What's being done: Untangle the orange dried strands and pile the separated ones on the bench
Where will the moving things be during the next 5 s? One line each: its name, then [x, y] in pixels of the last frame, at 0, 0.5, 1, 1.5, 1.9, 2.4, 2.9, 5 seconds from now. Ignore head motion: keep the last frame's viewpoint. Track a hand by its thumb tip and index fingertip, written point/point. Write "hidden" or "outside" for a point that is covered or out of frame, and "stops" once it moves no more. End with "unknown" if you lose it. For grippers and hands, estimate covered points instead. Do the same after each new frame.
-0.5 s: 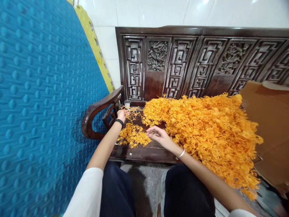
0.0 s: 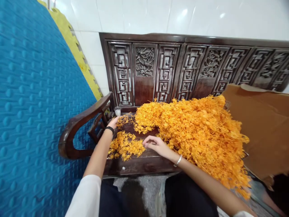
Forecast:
tangled clump of orange strands: [148, 116] [148, 116] [148, 116] [149, 117] [151, 117] [149, 118] [148, 118] [156, 109]
right hand: [144, 145]/[144, 145] [158, 121]/[157, 117] [174, 96]/[173, 96] unknown

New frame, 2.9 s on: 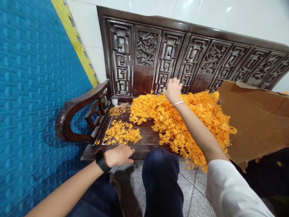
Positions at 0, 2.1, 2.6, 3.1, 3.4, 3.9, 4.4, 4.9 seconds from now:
tangled clump of orange strands: [145, 108] [154, 100] [154, 105] [153, 102] [158, 100] [158, 100] [157, 104] [157, 104]
left hand: [132, 161]/[131, 155] [136, 128]/[133, 120] unknown
right hand: [163, 88]/[166, 84] [170, 77]/[167, 81] [165, 97]/[162, 97] [176, 101]/[174, 102] [184, 105]/[182, 106] [181, 108]/[179, 109] [171, 108]/[167, 114] [167, 123]/[165, 126]

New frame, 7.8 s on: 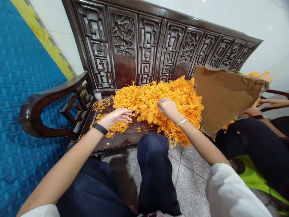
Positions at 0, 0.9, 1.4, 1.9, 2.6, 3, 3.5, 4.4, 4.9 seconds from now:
tangled clump of orange strands: [130, 100] [128, 99] [132, 96] [127, 93] [130, 97] [130, 98] [130, 99] [134, 100] [132, 103]
left hand: [131, 111]/[132, 113] [112, 101]/[115, 104] [115, 103]/[117, 106] unknown
right hand: [158, 105]/[158, 107] [124, 110]/[130, 110] [148, 86]/[148, 92] [142, 96]/[145, 102] [152, 114]/[155, 122] [160, 121]/[163, 130] [148, 112]/[147, 112] [146, 93]/[148, 99] [143, 97]/[144, 102]

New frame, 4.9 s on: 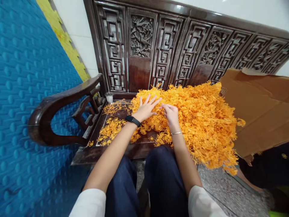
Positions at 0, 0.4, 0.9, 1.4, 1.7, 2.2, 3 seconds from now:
tangled clump of orange strands: [149, 110] [152, 111] [152, 109] [144, 107] [146, 109] [145, 109] [135, 108]
branched orange flower sprig: [162, 124] [165, 124] [164, 128] [165, 136] [165, 138] [169, 133] [81, 70]
left hand: [156, 113]/[161, 97] [156, 111]/[160, 100] [152, 106]/[164, 96] [138, 108]/[144, 98] [141, 109]/[147, 98] [150, 110]/[149, 96] [113, 101]/[111, 95]
right hand: [162, 104]/[162, 109] [170, 108]/[170, 114] [170, 114]/[169, 122] [174, 121]/[175, 132] [176, 117]/[172, 124] [184, 113]/[177, 114] [116, 81]/[110, 85]

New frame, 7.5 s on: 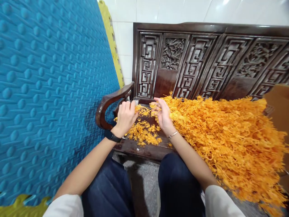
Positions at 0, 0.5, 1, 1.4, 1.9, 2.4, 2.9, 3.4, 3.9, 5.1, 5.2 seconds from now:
branched orange flower sprig: [147, 110] [137, 146] [135, 139] [132, 134] [134, 134] [136, 134] [136, 133] [136, 133] [138, 133] stops
left hand: [139, 112]/[135, 103] [149, 118]/[151, 121] [148, 129]/[147, 127] [139, 122]/[137, 120] [148, 117]/[143, 122] [150, 117]/[148, 118] [150, 117]/[147, 120] [151, 119]/[149, 119] [153, 117]/[150, 118] [152, 118]/[152, 116] [149, 117]/[149, 114]
right hand: [157, 100]/[154, 99] [139, 127]/[137, 129] unknown

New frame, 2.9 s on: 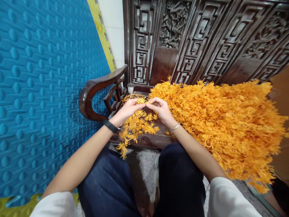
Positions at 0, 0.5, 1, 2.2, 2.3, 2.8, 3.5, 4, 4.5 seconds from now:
branched orange flower sprig: [131, 124] [130, 124] [132, 124] [135, 126] [134, 125] [129, 128] [132, 125] [135, 127] [141, 130]
left hand: [146, 105]/[142, 109] [148, 108]/[145, 108] [150, 105]/[146, 106] [148, 106]/[149, 104] [145, 105]/[145, 102] [135, 104]/[140, 103] [143, 104]/[139, 100] [145, 105]/[143, 101] [147, 111]/[144, 108]
right hand: [146, 106]/[149, 105] [148, 104]/[149, 104] [149, 102]/[150, 103] [163, 93]/[166, 94] [162, 95]/[163, 95] [147, 113]/[149, 110] [144, 109]/[144, 107] [144, 109]/[149, 107] [147, 108]/[147, 105]

